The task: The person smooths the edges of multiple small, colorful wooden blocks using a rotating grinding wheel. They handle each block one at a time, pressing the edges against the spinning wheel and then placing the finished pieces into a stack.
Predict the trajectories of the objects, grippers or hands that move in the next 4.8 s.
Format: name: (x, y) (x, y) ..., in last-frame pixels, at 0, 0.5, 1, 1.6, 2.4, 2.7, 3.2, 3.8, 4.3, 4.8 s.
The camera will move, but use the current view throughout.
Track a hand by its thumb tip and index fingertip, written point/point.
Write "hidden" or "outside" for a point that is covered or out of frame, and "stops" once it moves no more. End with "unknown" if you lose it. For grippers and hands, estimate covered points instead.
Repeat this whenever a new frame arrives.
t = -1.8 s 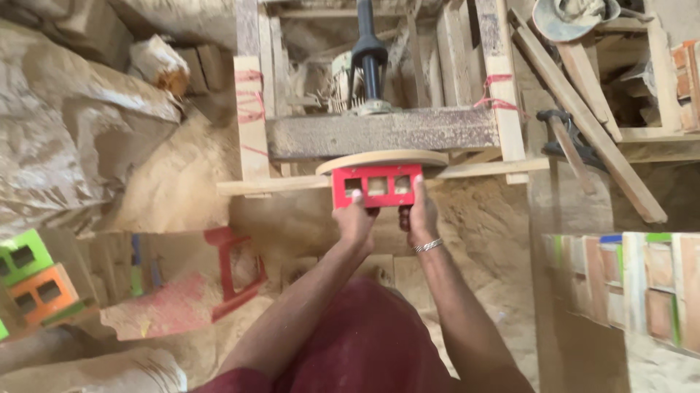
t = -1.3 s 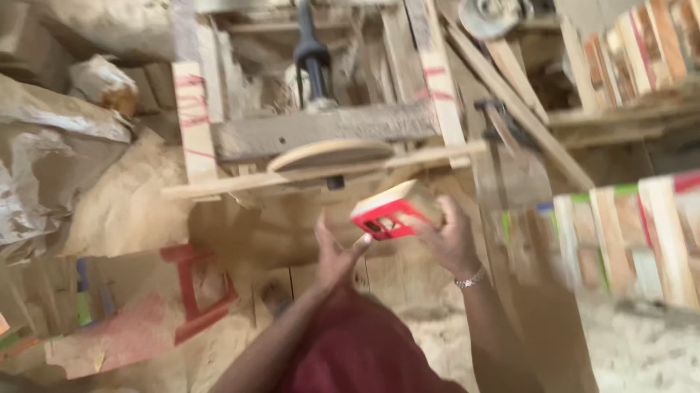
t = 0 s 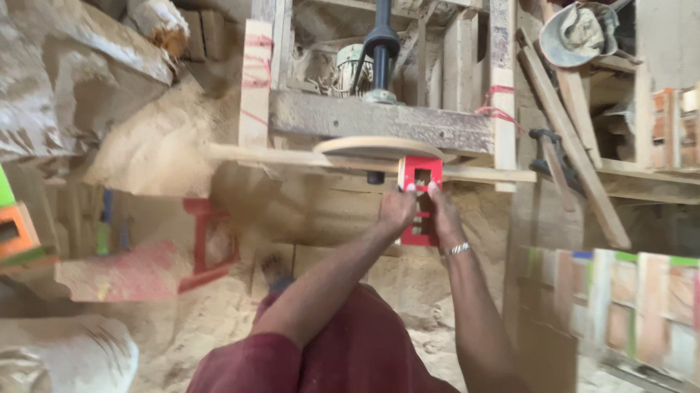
red wooden block with three square holes: (420, 201) (377, 226) (376, 201) (356, 246) (337, 197) (336, 234) (355, 214) (335, 198) (384, 210) (376, 211)
left hand: (413, 191)/(410, 196) (354, 214)/(359, 205) (351, 183)/(362, 188) (364, 222)/(365, 210) (311, 201)/(319, 203) (314, 259)/(300, 242) (330, 232)/(341, 232) (307, 197)/(311, 199) (360, 202)/(366, 199) (353, 192)/(369, 196)
right hand: (433, 188)/(418, 194) (424, 222)/(407, 218) (413, 206)/(391, 210) (391, 222)/(380, 216) (376, 191)/(365, 197) (384, 228)/(375, 205) (377, 182)/(385, 196) (377, 198)/(368, 201) (414, 206)/(406, 207) (405, 205)/(398, 207)

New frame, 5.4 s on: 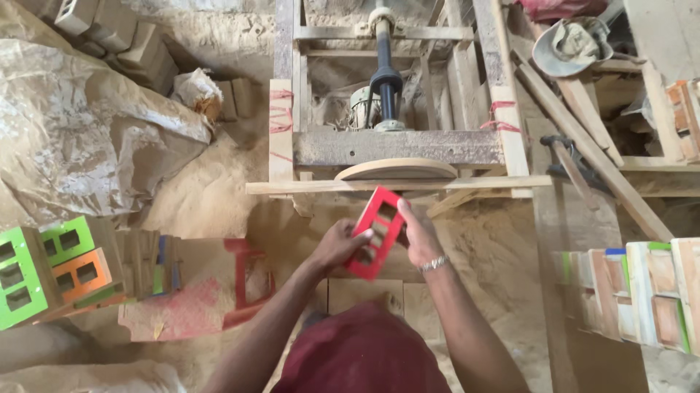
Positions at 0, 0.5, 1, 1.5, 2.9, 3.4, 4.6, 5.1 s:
red wooden block with three square holes: (376, 233) (370, 218) (373, 222) (390, 208) outside outside hidden hidden
green wooden block with three square holes: (16, 278) (16, 278) (16, 278) (16, 278) hidden hidden outside (278, 268)
left hand: (370, 230)/(376, 234) (346, 225)/(363, 235) (350, 242)/(342, 224) (372, 228)/(374, 220) (360, 274)/(361, 271) (330, 270)/(332, 277) (58, 253)/(47, 264) (299, 261)/(303, 264)
right hand: (403, 201)/(393, 203) (391, 187)/(393, 202) (410, 218)/(394, 214) (426, 209)/(408, 202) outside outside (393, 289)/(403, 277) (339, 288)/(343, 248)

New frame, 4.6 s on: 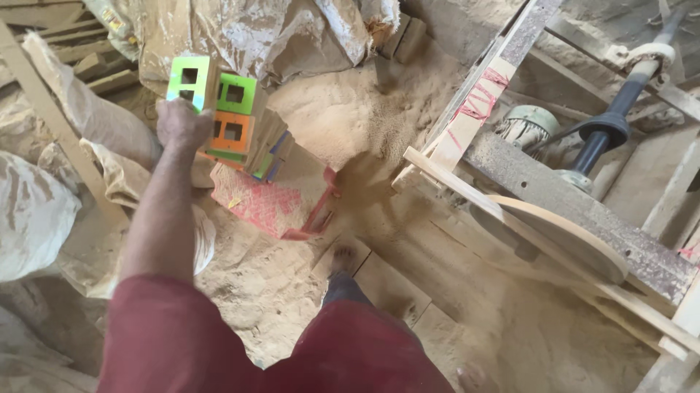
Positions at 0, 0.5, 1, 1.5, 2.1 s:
green wooden block with three square holes: (190, 90) (455, 327) (535, 370) (538, 250) (590, 291)
left hand: (214, 113)/(198, 116) (416, 284)/(415, 288) (458, 311)/(459, 308) (467, 221)/(469, 223) (554, 283)/(548, 277)
right hand: (450, 348)/(462, 341) (436, 337)/(463, 303) (519, 363)/(505, 346) (535, 255)/(503, 258) (618, 315)/(585, 315)

